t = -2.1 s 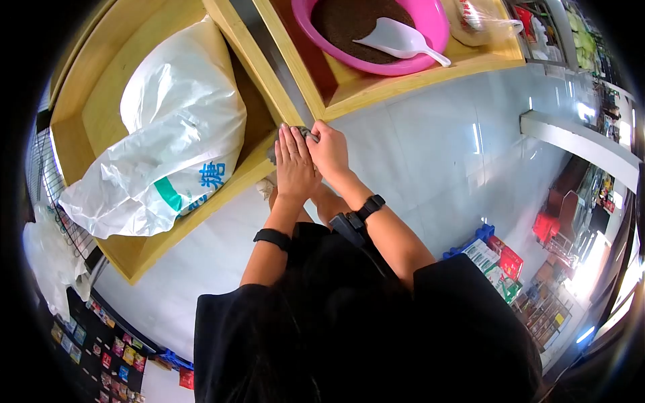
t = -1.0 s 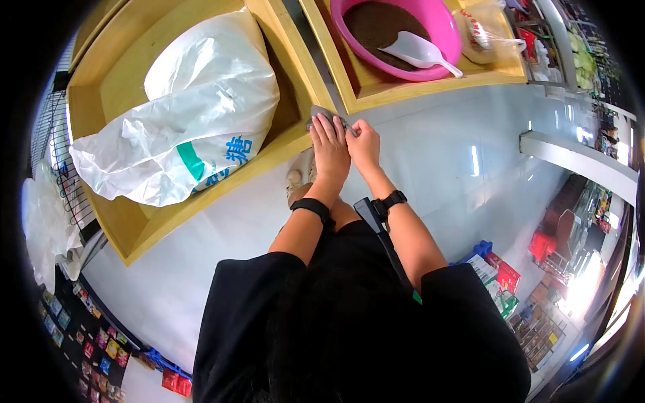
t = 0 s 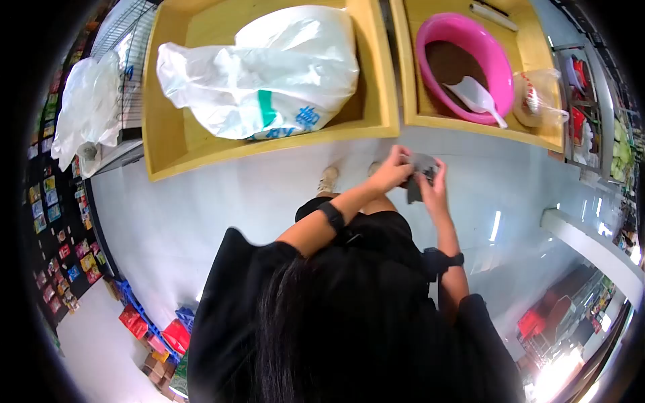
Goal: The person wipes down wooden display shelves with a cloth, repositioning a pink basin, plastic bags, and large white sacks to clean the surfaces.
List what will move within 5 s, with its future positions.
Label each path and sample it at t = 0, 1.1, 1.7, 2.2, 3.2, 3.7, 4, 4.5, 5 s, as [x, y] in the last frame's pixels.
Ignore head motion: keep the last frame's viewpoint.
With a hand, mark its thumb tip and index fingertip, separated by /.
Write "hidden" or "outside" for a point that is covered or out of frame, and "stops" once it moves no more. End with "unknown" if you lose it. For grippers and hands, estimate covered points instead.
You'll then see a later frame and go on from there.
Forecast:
grey cleaning cloth: [421, 173] [377, 63] [370, 32] [375, 65] [374, 57] [392, 138] [395, 149] [409, 159] [422, 125]
left hand: [402, 163]/[401, 152] [373, 69]/[366, 71] [367, 34]/[361, 36] [370, 55]/[363, 56] [370, 55]/[365, 55] [384, 132]/[379, 130] [391, 151]/[385, 153] [409, 151]/[402, 156] [419, 136]/[424, 138]
right hand: [408, 170]/[419, 155] [380, 60]/[387, 60] [372, 22]/[379, 23] [376, 42]/[382, 45] [377, 44]/[384, 48] [391, 124]/[395, 126] [399, 140]/[402, 140] [422, 149]/[426, 152] [425, 115]/[426, 109]

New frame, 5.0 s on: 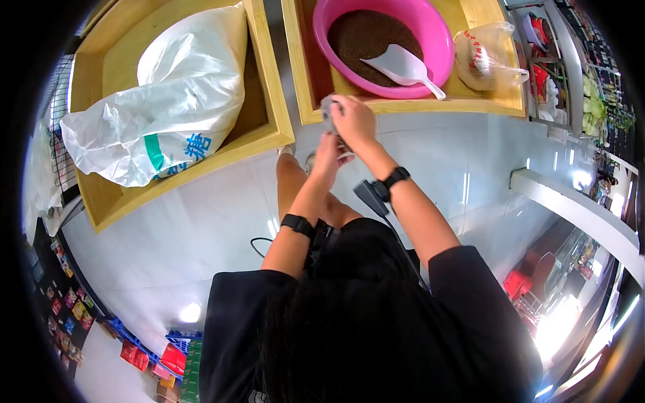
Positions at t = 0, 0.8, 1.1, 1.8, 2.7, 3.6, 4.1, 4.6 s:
grey cleaning cloth: [331, 119] [352, 132] [285, 96] outside [256, 1] outside outside [254, 4]
left hand: [329, 132]/[339, 133] [348, 137]/[346, 131] [266, 93]/[260, 93] outside outside/[247, 3] outside outside outside/[249, 6]
right hand: [331, 106]/[332, 98] [360, 127]/[363, 120] [283, 89]/[302, 76] outside outside outside outside outside

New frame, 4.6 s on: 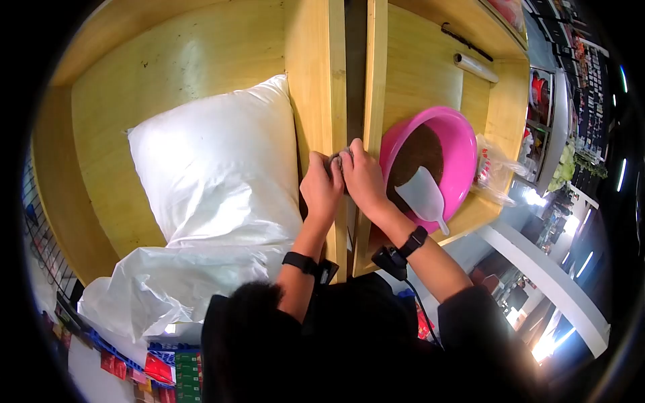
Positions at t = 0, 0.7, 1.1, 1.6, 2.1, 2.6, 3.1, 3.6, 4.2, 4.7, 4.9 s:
grey cleaning cloth: [339, 164] [339, 108] [340, 62] [339, 92] [340, 104] [333, 112] [337, 113] [336, 117] [337, 124] [335, 97] [333, 106]
left hand: [337, 151]/[327, 156] [335, 104]/[324, 109] [335, 38]/[322, 43] [338, 69]/[327, 75] [336, 78]/[325, 82] [333, 88]/[323, 92] [335, 90]/[324, 95] [335, 94]/[324, 97] [336, 93]/[326, 98] [330, 90]/[319, 94] [323, 104]/[316, 96]
right hand: [346, 147]/[353, 147] [345, 95]/[353, 96] [344, 33]/[352, 34] [343, 67]/[352, 65] [344, 72]/[351, 71] [346, 83]/[351, 84] [346, 88]/[350, 90] [345, 90]/[351, 93] [344, 88]/[351, 92] [346, 94]/[353, 89] [346, 102]/[354, 90]

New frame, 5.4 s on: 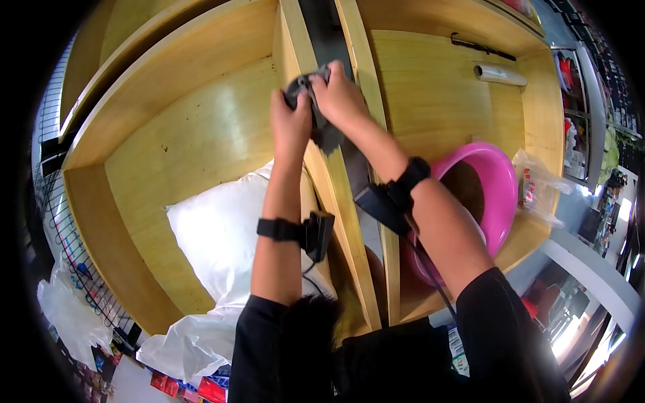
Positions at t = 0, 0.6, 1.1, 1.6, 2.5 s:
grey cleaning cloth: [312, 101] [308, 90] [290, 36] outside [329, 143]
left hand: [301, 80]/[292, 86] [302, 96]/[291, 98] [285, 21]/[268, 23] outside [321, 147]/[316, 141]
right hand: [309, 64]/[325, 61] [316, 81]/[330, 77] [293, 13]/[309, 14] outside [339, 140]/[345, 142]

